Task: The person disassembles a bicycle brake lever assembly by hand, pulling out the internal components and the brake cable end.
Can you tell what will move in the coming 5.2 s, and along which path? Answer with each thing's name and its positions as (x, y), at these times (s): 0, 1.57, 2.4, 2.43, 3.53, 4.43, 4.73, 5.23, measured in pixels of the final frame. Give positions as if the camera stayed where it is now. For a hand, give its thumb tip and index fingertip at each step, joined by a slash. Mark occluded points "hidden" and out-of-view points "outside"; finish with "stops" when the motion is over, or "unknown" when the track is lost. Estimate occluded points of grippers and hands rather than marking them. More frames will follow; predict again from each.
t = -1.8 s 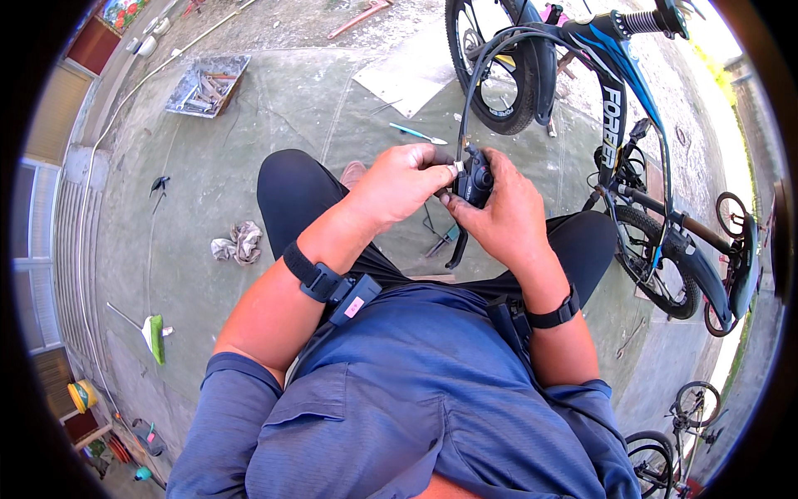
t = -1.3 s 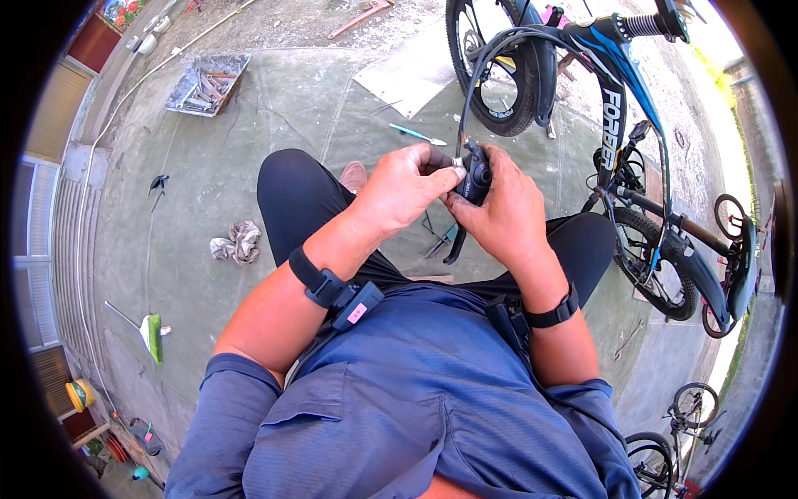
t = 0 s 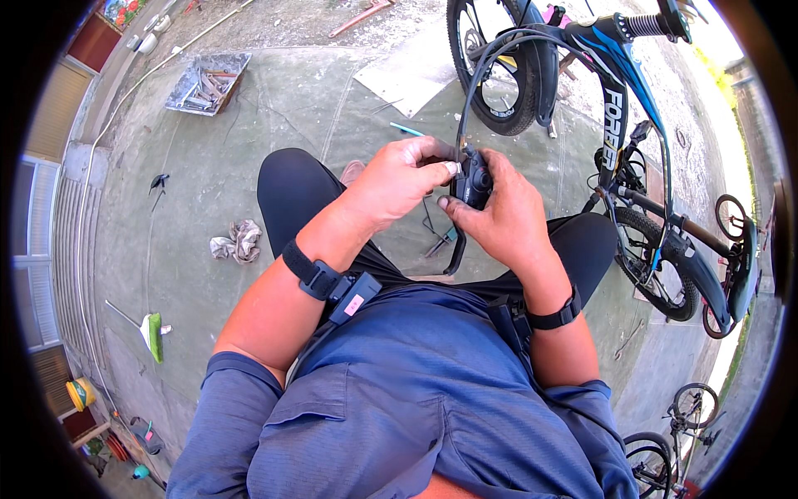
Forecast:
black brake lever and shifter assembly: (473, 183) (469, 185) (462, 211) (462, 211) (444, 205) (448, 212) (448, 216) (445, 222)
black brake cable with metal end: (474, 81) (472, 84) (483, 99) (483, 99) stops
left hand: (453, 166)/(461, 158) (463, 161)/(448, 168) (450, 184)/(444, 187) (447, 186)/(442, 187) (454, 218)/(426, 196) (440, 202)/(419, 201) (436, 199)/(420, 199) (430, 182)/(421, 193)
right hand: (452, 202)/(481, 157) (445, 205)/(475, 158) (449, 199)/(457, 175) (448, 197)/(457, 176) (464, 181)/(457, 172) stops

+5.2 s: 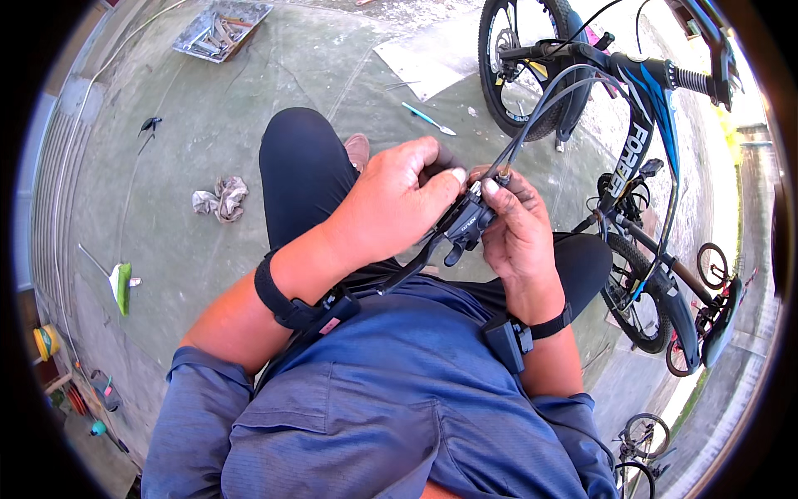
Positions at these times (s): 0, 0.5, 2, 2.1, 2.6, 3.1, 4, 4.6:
black brake lever and shifter assembly: (466, 220) (481, 233) (513, 225) (517, 224) (530, 228) stops
black brake cable with metal end: (536, 110) (545, 107) (540, 79) (541, 80) (541, 82) (541, 85) stops
left hand: (461, 176)/(446, 184) (508, 164)/(502, 176) (531, 123)/(529, 133) (532, 121)/(530, 131) (535, 123)/(537, 141) (535, 129)/(536, 146) stops
right hand: (489, 186)/(483, 174) (497, 197)/(485, 183) (527, 181)/(509, 188) (531, 179)/(514, 184) (548, 184)/(524, 180) (544, 203)/(516, 179) (556, 198)/(528, 182) (547, 195)/(521, 188)

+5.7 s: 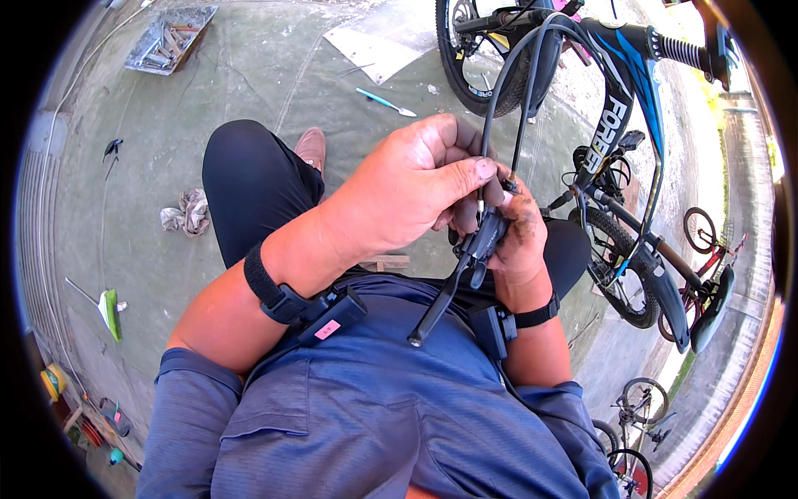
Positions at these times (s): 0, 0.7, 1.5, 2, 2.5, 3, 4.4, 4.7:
black brake lever and shifter assembly: (484, 237) (476, 234) (508, 216) (517, 212) (517, 202) (506, 226) (501, 227) (504, 235)
black brake cable with metal end: (501, 79) (507, 79) (535, 82) (539, 79) (498, 79) (499, 88) (478, 94) (494, 87)
left hand: (486, 162)/(491, 162) (490, 168)/(486, 159) (458, 297)/(445, 264) (461, 287)/(444, 258) (459, 289)/(445, 250) (473, 204)/(475, 201) (475, 207)/(469, 221) (486, 214)/(485, 218)
right hand: (509, 190)/(468, 173) (498, 195)/(473, 177) (553, 189)/(535, 167) (569, 177)/(546, 161) (563, 167)/(550, 153) (544, 200)/(543, 180) (534, 176)/(507, 180) (533, 175)/(503, 181)

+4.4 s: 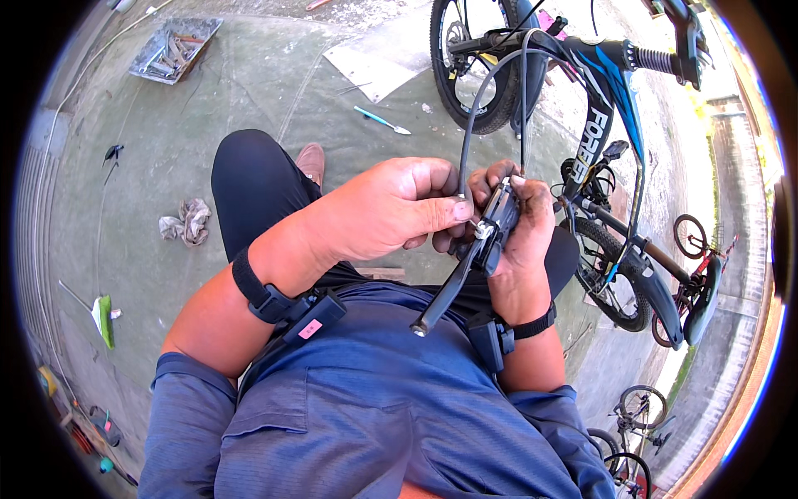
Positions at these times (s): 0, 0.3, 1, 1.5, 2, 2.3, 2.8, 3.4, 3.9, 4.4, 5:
black brake lever and shifter assembly: (495, 226) (498, 233) (505, 249) (510, 261) (531, 249) (536, 253) (541, 250) (533, 252) (496, 230) (511, 231) (519, 228)
black brake cable with metal end: (474, 106) (487, 100) (515, 99) (494, 86) (493, 78) (498, 75) (519, 68) (564, 69) (490, 72) (491, 80) (491, 84)
left hand: (473, 203)/(467, 217) (482, 209)/(481, 214) (512, 218)/(503, 156) (511, 231)/(536, 217) (536, 209)/(550, 193) (542, 211)/(552, 197) (529, 213)/(551, 200) (527, 207)/(544, 196) (497, 203)/(519, 196) stops
right hand: (523, 179)/(499, 183) (522, 178)/(495, 184) (521, 189)/(491, 174) (531, 195)/(498, 190) (601, 254)/(542, 210) (579, 252)/(556, 202) (586, 228)/(565, 207) (555, 206)/(542, 202) (571, 212)/(504, 205) (557, 227)/(536, 209) (555, 222)/(538, 205)

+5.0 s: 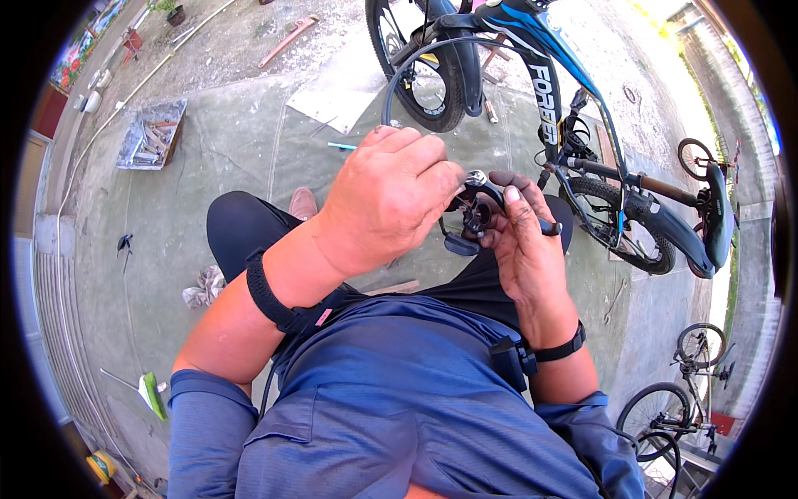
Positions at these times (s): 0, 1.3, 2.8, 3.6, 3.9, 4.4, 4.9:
black brake lever and shifter assembly: (473, 207) (467, 196) (441, 205) (460, 204) (460, 204) (468, 218) (473, 217)
black brake cable with metal end: (389, 87) (386, 90) (376, 62) (378, 88) (374, 76) (349, 78) (319, 56)
left hand: (443, 192)/(454, 178) (441, 180)/(444, 168) (406, 178)/(415, 165) (413, 198)/(413, 186) (394, 194)/(401, 177) (353, 171)/(355, 137) (288, 103)/(292, 71)
right hand: (511, 189)/(493, 178) (490, 181)/(473, 176) (475, 185)/(452, 189) (491, 196)/(474, 190) (504, 193)/(479, 194) (526, 199)/(501, 199) (533, 195)/(510, 197)

